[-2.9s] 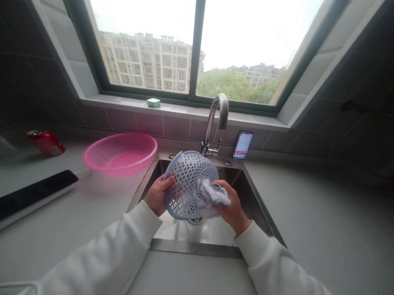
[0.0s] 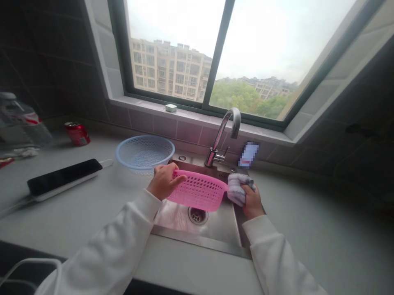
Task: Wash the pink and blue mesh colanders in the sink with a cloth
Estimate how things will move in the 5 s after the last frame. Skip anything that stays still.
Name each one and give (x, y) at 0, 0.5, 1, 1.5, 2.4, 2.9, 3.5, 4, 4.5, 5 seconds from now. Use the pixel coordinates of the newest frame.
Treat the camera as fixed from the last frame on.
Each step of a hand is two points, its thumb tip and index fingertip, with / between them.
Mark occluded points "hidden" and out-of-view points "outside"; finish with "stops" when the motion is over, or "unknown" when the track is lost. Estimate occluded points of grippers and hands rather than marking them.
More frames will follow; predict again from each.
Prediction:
pink mesh colander: (197, 189) (207, 181) (201, 190) (199, 198) (204, 198) (202, 199) (204, 194) (204, 185) (196, 164) (195, 166)
white and grey cloth: (239, 188) (234, 185) (228, 186) (219, 193) (229, 186) (225, 189) (239, 186) (244, 186) (232, 191) (215, 197)
left hand: (186, 173)/(176, 175) (201, 181)/(191, 183) (200, 188)/(193, 189) (199, 190)/(196, 194) (202, 190)/(195, 196) (202, 190)/(195, 196) (194, 182)/(186, 188) (178, 168)/(180, 171) (168, 163)/(178, 158) (181, 175)/(202, 177)
right hand: (241, 184)/(242, 180) (233, 189)/(239, 179) (225, 190)/(227, 181) (220, 195)/(220, 184) (227, 189)/(228, 180) (225, 191)/(225, 181) (239, 182)/(240, 178) (242, 180)/(243, 180) unknown

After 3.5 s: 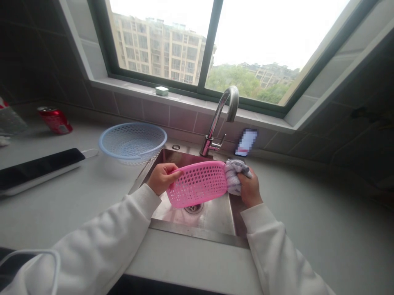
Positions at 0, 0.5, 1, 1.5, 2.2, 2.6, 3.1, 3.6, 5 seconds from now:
pink mesh colander: (197, 184) (197, 175) (189, 152) (186, 154) (190, 170) (194, 166) (198, 180) (198, 176) (193, 176)
white and grey cloth: (235, 175) (241, 175) (227, 180) (209, 187) (220, 180) (221, 177) (232, 173) (232, 174) (226, 177)
left hand: (186, 172)/(178, 178) (168, 157)/(171, 159) (156, 151)/(169, 146) (169, 163)/(195, 166) (202, 195)/(201, 191) (192, 178)/(195, 174) (196, 189)/(197, 181) (195, 183)/(195, 176) (185, 172)/(184, 165)

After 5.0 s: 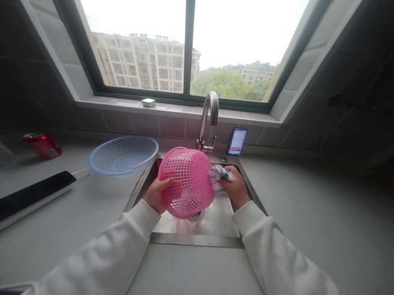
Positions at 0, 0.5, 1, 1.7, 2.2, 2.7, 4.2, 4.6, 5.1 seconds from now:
pink mesh colander: (186, 182) (192, 188) (193, 184) (202, 194) (203, 191) (202, 180) (214, 180) (214, 180) (220, 180)
white and grey cloth: (220, 178) (224, 176) (228, 176) (230, 168) (233, 169) (240, 170) (205, 202) stops
left hand: (177, 179)/(176, 172) (186, 187)/(186, 182) (183, 193)/(189, 192) (183, 204)/(166, 209) (179, 190)/(179, 191) (170, 170)/(183, 175) (202, 212)/(202, 174) (203, 212)/(203, 173) (205, 217)/(195, 169)
right hand: (218, 179)/(221, 174) (221, 177)/(225, 170) (227, 173)/(231, 170) (225, 172)/(230, 169) (227, 171)/(231, 169) (234, 169)/(242, 167) (207, 176)/(204, 171) (213, 172)/(210, 167) (206, 179)/(208, 171)

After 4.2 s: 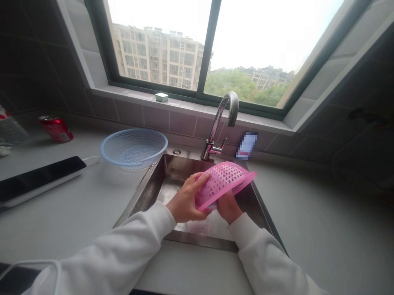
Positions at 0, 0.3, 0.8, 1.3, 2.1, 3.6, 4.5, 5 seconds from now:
white and grey cloth: (213, 204) (213, 203) (213, 201) (211, 197) (218, 193) (220, 191) (218, 192) (223, 189)
left hand: (209, 213)/(212, 174) (209, 213)/(213, 174) (212, 219)/(204, 168) (213, 216)/(204, 168) (211, 215)/(205, 168) (209, 209)/(205, 171) (213, 208)/(204, 171) (210, 211)/(201, 171)
right hand: (217, 178)/(214, 172) (223, 174)/(219, 169) (215, 181)/(217, 173) (206, 188)/(207, 177) (204, 188)/(206, 174) (212, 182)/(214, 172) (210, 184)/(212, 174) (216, 180)/(217, 172)

